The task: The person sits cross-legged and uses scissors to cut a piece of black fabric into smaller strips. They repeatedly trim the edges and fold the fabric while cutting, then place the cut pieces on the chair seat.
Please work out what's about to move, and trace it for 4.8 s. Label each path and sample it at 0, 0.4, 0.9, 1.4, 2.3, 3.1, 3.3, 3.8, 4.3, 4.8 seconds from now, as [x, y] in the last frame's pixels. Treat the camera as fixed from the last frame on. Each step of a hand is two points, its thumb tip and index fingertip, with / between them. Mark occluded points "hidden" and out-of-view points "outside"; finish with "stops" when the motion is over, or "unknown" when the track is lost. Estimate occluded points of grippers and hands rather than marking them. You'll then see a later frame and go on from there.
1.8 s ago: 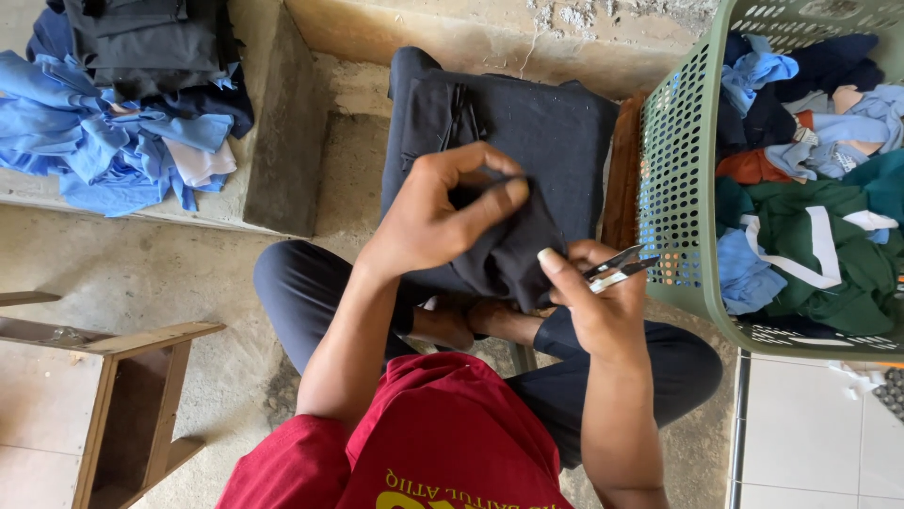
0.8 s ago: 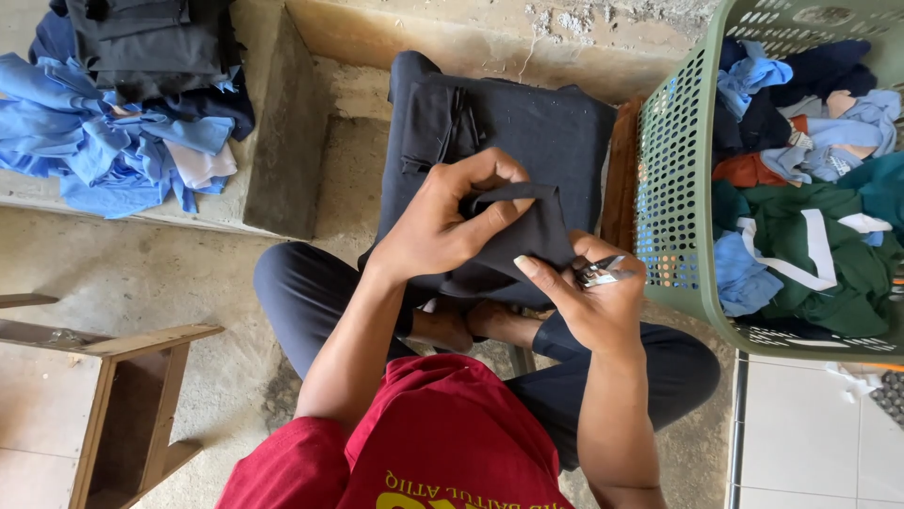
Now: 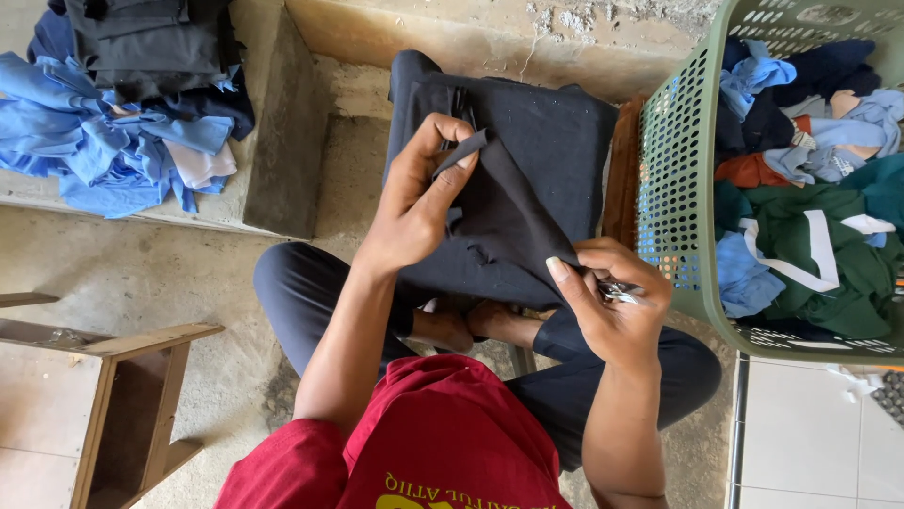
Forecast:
black fabric piece: [511, 212] [528, 266] [532, 264] [514, 268] [521, 255] [521, 273] [514, 276] [525, 277] [526, 283] [526, 284]
black and white thread snips: [616, 291] [621, 297] [631, 297] [610, 294] [603, 270] [625, 294] [633, 297] [630, 303] [596, 279] [610, 293]
left hand: [458, 151]/[472, 148] [525, 247]/[537, 209] [538, 243]/[529, 211] [542, 252]/[549, 216] [544, 230]/[557, 219] [559, 253]/[568, 236] [556, 256]/[564, 237] [558, 254]/[565, 241] [563, 256]/[570, 246] [564, 267]/[578, 254]
right hand: [553, 263]/[570, 266] [563, 259]/[569, 248] [567, 259]/[581, 247] [550, 265]/[557, 258] [668, 287]/[565, 241] [553, 270]/[567, 263] [559, 272]/[578, 265] [634, 315]/[572, 253] [619, 279]/[572, 306] [585, 271]/[571, 264]

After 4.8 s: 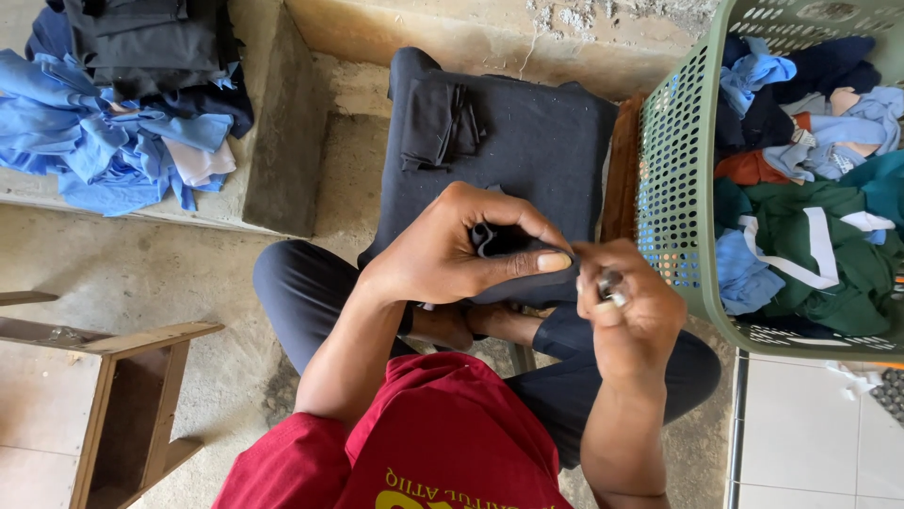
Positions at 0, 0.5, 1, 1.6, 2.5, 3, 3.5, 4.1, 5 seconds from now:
black fabric piece: [525, 280] [521, 262] [513, 256] [527, 290] [551, 280] [547, 284] [531, 284] [512, 306] [511, 311]
black and white thread snips: [610, 288] [631, 277] [611, 269] [625, 272] [656, 257] [655, 267] [651, 296] [586, 293] [574, 288]
left hand: [563, 262]/[578, 249] [541, 231]/[554, 218] [518, 203]/[532, 193] [545, 274]/[551, 242] [546, 281]/[563, 243] [550, 246]/[557, 233] [535, 243]/[543, 227] [548, 273]/[547, 267] [553, 278]/[555, 266]
right hand: [585, 267]/[571, 260] [561, 251]/[578, 248] [546, 260]/[566, 252] [544, 257]/[556, 246] [582, 243]/[588, 232] [581, 251]/[593, 239] [575, 277]/[590, 261] [603, 293]/[561, 264] [581, 289]/[567, 333]

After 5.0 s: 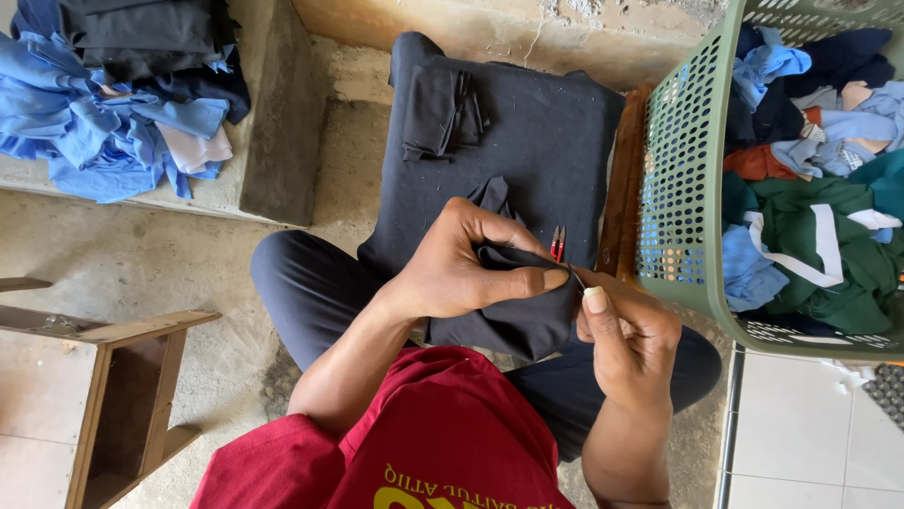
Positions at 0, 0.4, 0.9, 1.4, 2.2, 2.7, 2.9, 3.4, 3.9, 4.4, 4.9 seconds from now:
black and white thread snips: [583, 287] [582, 285] [588, 281] [585, 280] [584, 278] [585, 279] [587, 280] [588, 280] [634, 276] [665, 274] [628, 279]
left hand: [564, 278]/[567, 266] [563, 273]/[567, 265] [562, 266]/[564, 263] [564, 268]/[566, 262] [561, 270]/[564, 262] [564, 271]/[567, 262] [564, 271]/[567, 262] [562, 269]/[564, 263] [564, 286]/[567, 281] [557, 270]/[559, 267] [554, 259]/[559, 259]
right hand: [591, 288]/[574, 333] [590, 283]/[572, 327] [596, 281]/[569, 279] [591, 275]/[567, 311] [591, 278]/[581, 334] [593, 279]/[584, 335] [593, 277]/[585, 336] [594, 284]/[589, 343] [585, 268]/[577, 270] [603, 267]/[597, 274] [671, 275]/[572, 249]

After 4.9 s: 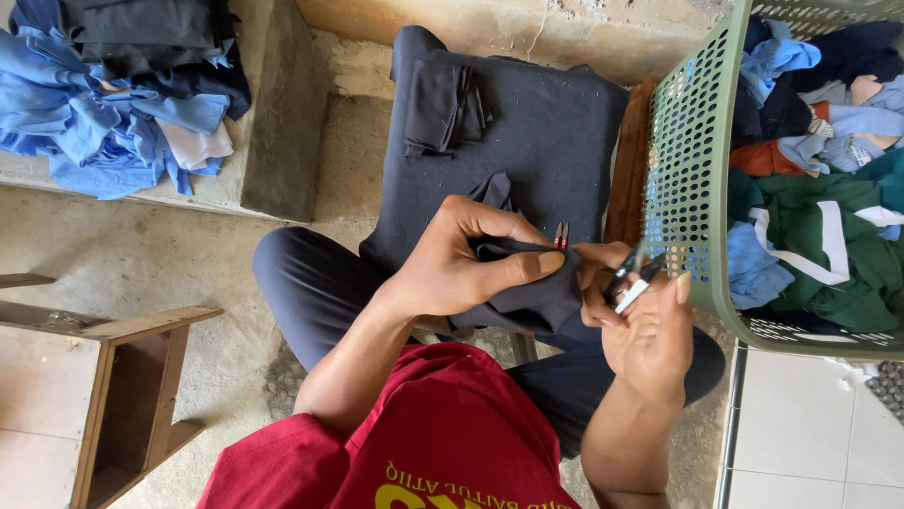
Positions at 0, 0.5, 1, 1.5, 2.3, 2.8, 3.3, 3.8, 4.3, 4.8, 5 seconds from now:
black fabric piece: [528, 294] [537, 315] [548, 326] [552, 326] [556, 313] [562, 296] [554, 291] [549, 273] stops
black and white thread snips: [633, 279] [593, 297] [599, 310] [600, 300] [601, 292] [622, 289] [678, 304] [685, 305] [664, 293] [670, 304] [674, 303]
left hand: [558, 259]/[563, 259] [569, 293]/[568, 286] [572, 304]/[572, 298] [574, 294]/[573, 287] [578, 282]/[577, 279] [575, 269]/[587, 253] [565, 261]/[578, 246] [572, 275]/[589, 253] [574, 255]/[576, 243] [580, 262]/[585, 256] [581, 257]/[588, 247]
right hand: [676, 274]/[575, 247] [612, 296]/[575, 328] [621, 314]/[607, 359] [623, 304]/[594, 334] [619, 293]/[602, 336] [651, 281]/[595, 304] [596, 277]/[614, 273] [596, 271]/[621, 264] [585, 272]/[605, 261] [585, 279]/[609, 275] [625, 288]/[619, 269]

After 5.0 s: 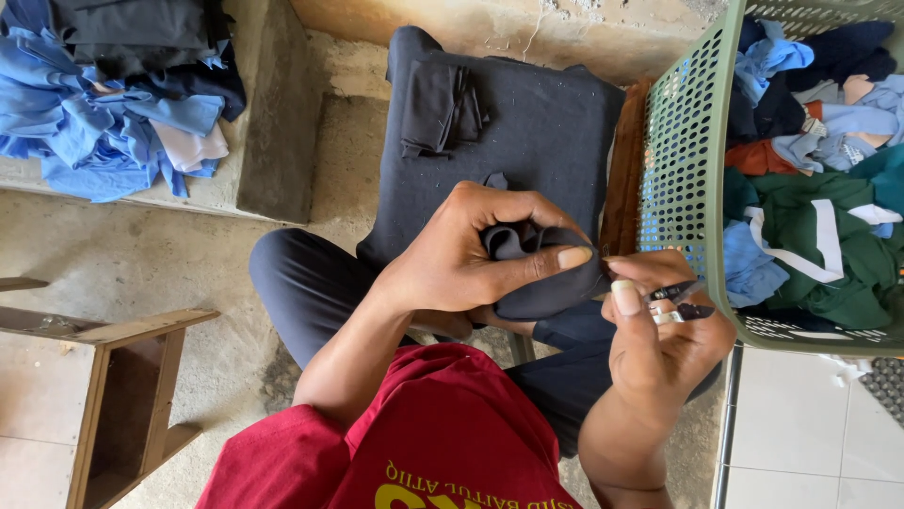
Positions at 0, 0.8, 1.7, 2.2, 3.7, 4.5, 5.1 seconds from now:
black fabric piece: [545, 280] [550, 289] [551, 289] [553, 290] [538, 302] [532, 263] [526, 277]
black and white thread snips: [672, 303] [617, 285] [614, 279] [613, 279] [656, 291] [625, 333] [616, 278]
left hand: [581, 258]/[588, 248] [589, 275]/[595, 261] [590, 262]/[589, 259] [591, 264]/[589, 261] [586, 291]/[582, 290] [552, 239]/[550, 240] [555, 241]/[559, 243]
right hand: [625, 289]/[618, 269] [634, 291]/[598, 286] [634, 278]/[606, 315] [631, 278]/[603, 313] [603, 269]/[602, 274] [570, 346]/[577, 331] [545, 286]/[568, 270]

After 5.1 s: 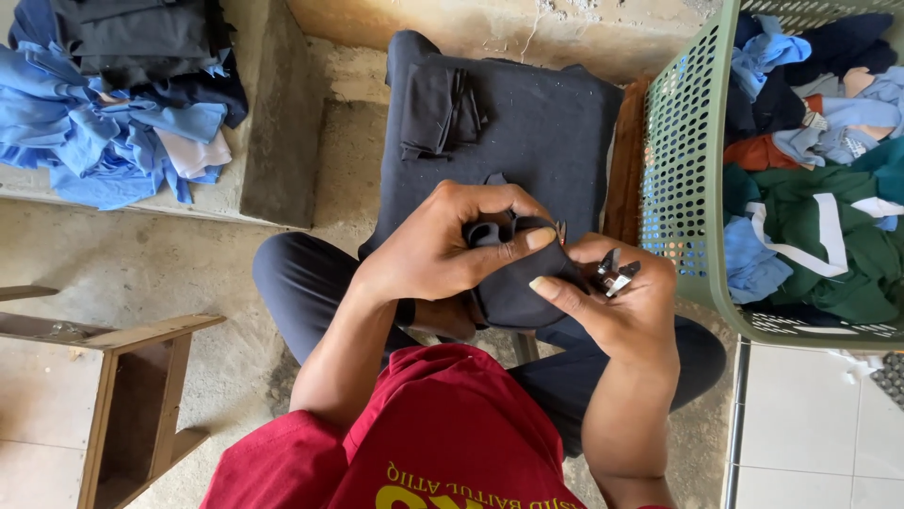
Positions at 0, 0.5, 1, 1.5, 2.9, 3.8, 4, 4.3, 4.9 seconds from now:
black fabric piece: [523, 274] [530, 262] [501, 247] [509, 245] [510, 243] [503, 192] [515, 215] [503, 213] [472, 199]
black and white thread snips: [613, 274] [638, 263] [631, 281] [606, 254] [597, 216] [647, 187] [623, 194] [623, 179] [576, 208]
left hand: [549, 238]/[553, 240] [539, 222]/[549, 222] [527, 215]/[535, 212] [507, 203]/[518, 201] [518, 203]/[529, 193] [465, 154]/[463, 135] [528, 216]/[524, 152] [533, 196]/[526, 204] [490, 172]/[490, 177]
right hand: [543, 284]/[565, 267] [586, 244]/[578, 242] [559, 309]/[575, 257] [543, 256]/[566, 273] [538, 233]/[554, 217] [595, 185]/[592, 151] [567, 196]/[558, 177] [585, 175]/[582, 154] [571, 210]/[584, 202]

